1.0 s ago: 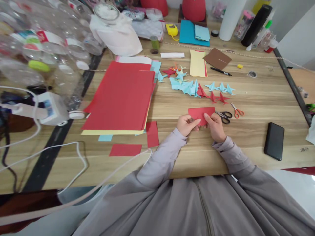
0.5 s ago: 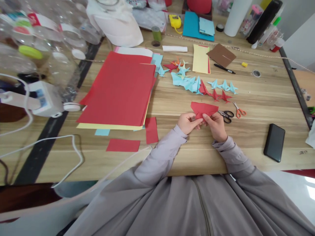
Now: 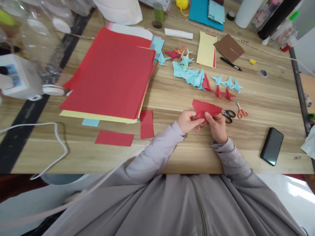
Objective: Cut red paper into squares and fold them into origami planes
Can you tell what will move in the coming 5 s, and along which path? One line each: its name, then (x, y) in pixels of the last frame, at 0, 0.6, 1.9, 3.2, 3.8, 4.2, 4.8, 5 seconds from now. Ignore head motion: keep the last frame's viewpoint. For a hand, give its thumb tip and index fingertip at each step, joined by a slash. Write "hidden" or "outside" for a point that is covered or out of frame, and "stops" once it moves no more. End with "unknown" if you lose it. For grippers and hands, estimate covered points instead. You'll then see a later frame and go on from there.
red paper piece with creases: (205, 109) (203, 106) (204, 112) (202, 112) (202, 115) (202, 120) (202, 112) (202, 113)
left hand: (209, 121)/(202, 123) (209, 117)/(201, 120) (205, 113)/(201, 117) (207, 120)/(200, 115) (202, 123)/(200, 116) (204, 128)/(203, 122) (204, 117)/(200, 113) (204, 115)/(201, 114)
right hand: (205, 113)/(205, 122) (203, 113)/(206, 120) (202, 114)/(204, 125) (205, 112)/(203, 123) (222, 106)/(217, 114) (205, 116)/(206, 118) (201, 119)/(202, 121) (204, 115)/(202, 121)

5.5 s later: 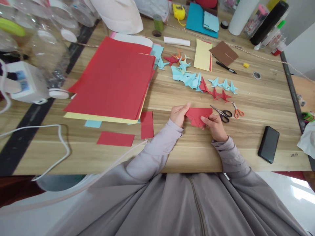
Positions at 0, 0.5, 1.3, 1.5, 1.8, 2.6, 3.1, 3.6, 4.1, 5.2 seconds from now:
red paper piece with creases: (198, 115) (200, 111) (200, 110) (202, 111) (199, 114) (206, 110) (200, 122) (201, 121) (201, 121) (201, 116)
left hand: (191, 102)/(190, 114) (202, 113)/(197, 119) (201, 110)/(192, 120) (205, 120)/(197, 117) (206, 121)/(200, 119) (200, 117)/(202, 117) (201, 116)/(199, 113) (202, 117)/(197, 115) (204, 122)/(197, 118) (205, 121)/(200, 114)
right hand: (201, 117)/(201, 123) (199, 117)/(200, 123) (195, 122)/(196, 125) (195, 122)/(199, 127) (191, 126)/(197, 131) (198, 119)/(201, 125) (205, 115)/(204, 115) (205, 115)/(204, 117) (202, 116)/(203, 116) (202, 116)/(205, 118)

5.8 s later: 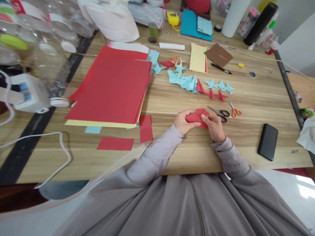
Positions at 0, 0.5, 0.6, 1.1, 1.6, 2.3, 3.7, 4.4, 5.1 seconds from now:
red paper piece with creases: (198, 117) (201, 120) (201, 120) (198, 119) (198, 118) (198, 122) stops
left hand: (202, 125)/(197, 114) (202, 124)/(199, 115) (201, 121)/(199, 113) (197, 115)/(193, 108) (196, 118)/(196, 112) (198, 117)/(196, 116) (197, 116)/(194, 112) (198, 120)/(194, 116) (199, 117)/(198, 118)
right hand: (201, 115)/(202, 122) (204, 112)/(198, 116) (205, 112)/(199, 114) (206, 113)/(204, 110) (202, 118)/(201, 114) (200, 118)/(201, 117) stops

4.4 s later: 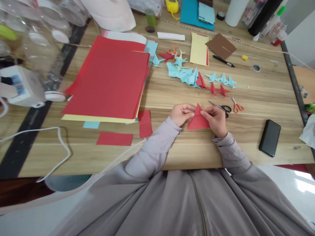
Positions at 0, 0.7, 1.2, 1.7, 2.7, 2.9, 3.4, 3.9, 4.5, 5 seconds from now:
red paper piece with creases: (198, 120) (199, 119) (199, 119) (199, 119) (198, 119) (198, 120) (199, 120) (199, 122) (195, 128) (199, 122)
left hand: (198, 116)/(195, 111) (200, 112)/(198, 114) (200, 112)/(198, 114) (200, 112)/(197, 115) (199, 106)/(196, 115) (202, 112)/(197, 117) (201, 113)/(196, 117) (202, 111)/(198, 116) (198, 107)/(190, 119) (202, 118)/(198, 118)
right hand: (200, 111)/(203, 113) (202, 110)/(204, 112) (203, 108)/(204, 117) (203, 109)/(206, 118) (200, 112)/(201, 117) (201, 111)/(201, 118) (205, 107)/(207, 119) (200, 113)/(203, 120) (195, 121)/(201, 126) (200, 113)/(203, 121)

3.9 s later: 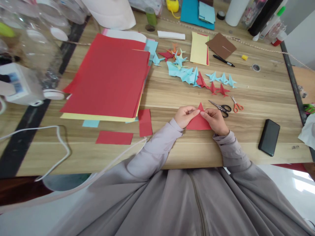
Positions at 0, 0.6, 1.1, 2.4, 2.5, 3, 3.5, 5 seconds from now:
red paper piece with creases: (199, 121) (196, 127) (199, 121) (201, 119) (200, 114) (203, 117) (203, 118) (206, 112)
left hand: (202, 111)/(199, 115) (198, 106)/(190, 118) (203, 117)/(198, 118) (200, 114)/(198, 111) (197, 110)/(194, 106) (201, 116)/(195, 111) (200, 117)/(198, 112) (203, 112)/(199, 113)
right hand: (200, 112)/(203, 119) (195, 120)/(201, 125) (200, 112)/(203, 120) (209, 106)/(204, 114) (214, 104)/(205, 110) (201, 113)/(201, 110) (202, 114)/(201, 112) (200, 112)/(202, 116)

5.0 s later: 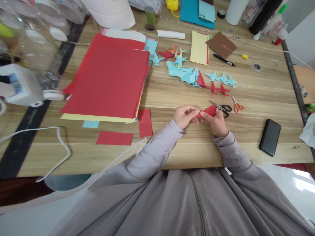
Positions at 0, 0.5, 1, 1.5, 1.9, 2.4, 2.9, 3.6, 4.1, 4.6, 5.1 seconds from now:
right hand: (200, 112)/(202, 116) (198, 118)/(200, 118) (201, 116)/(204, 117) (203, 115)/(206, 114) (203, 115)/(205, 115) (204, 115)/(205, 113) (205, 114)/(207, 114) (205, 111)/(209, 113) (203, 114)/(205, 118) (203, 113)/(204, 116) (201, 114)/(202, 116)

